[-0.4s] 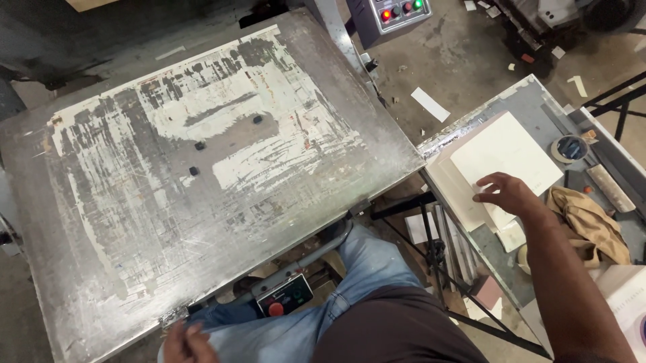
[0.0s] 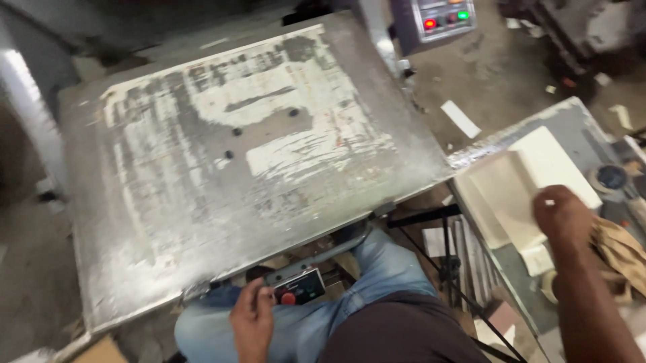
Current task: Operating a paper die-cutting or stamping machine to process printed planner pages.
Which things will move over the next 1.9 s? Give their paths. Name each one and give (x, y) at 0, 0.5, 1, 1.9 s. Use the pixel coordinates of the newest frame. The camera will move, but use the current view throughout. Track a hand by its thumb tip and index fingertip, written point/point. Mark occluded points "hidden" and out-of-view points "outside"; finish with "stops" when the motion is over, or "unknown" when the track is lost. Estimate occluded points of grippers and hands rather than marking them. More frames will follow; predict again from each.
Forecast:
cream printed planner page: (508, 196) (325, 189) (309, 215) (298, 196)
left hand: (265, 291)/(261, 281) (292, 254)/(312, 252) (315, 257)/(323, 251) (247, 225)/(242, 216)
right hand: (539, 197)/(538, 197) (375, 220)/(372, 218) (363, 229)/(362, 216) (344, 191)/(337, 181)

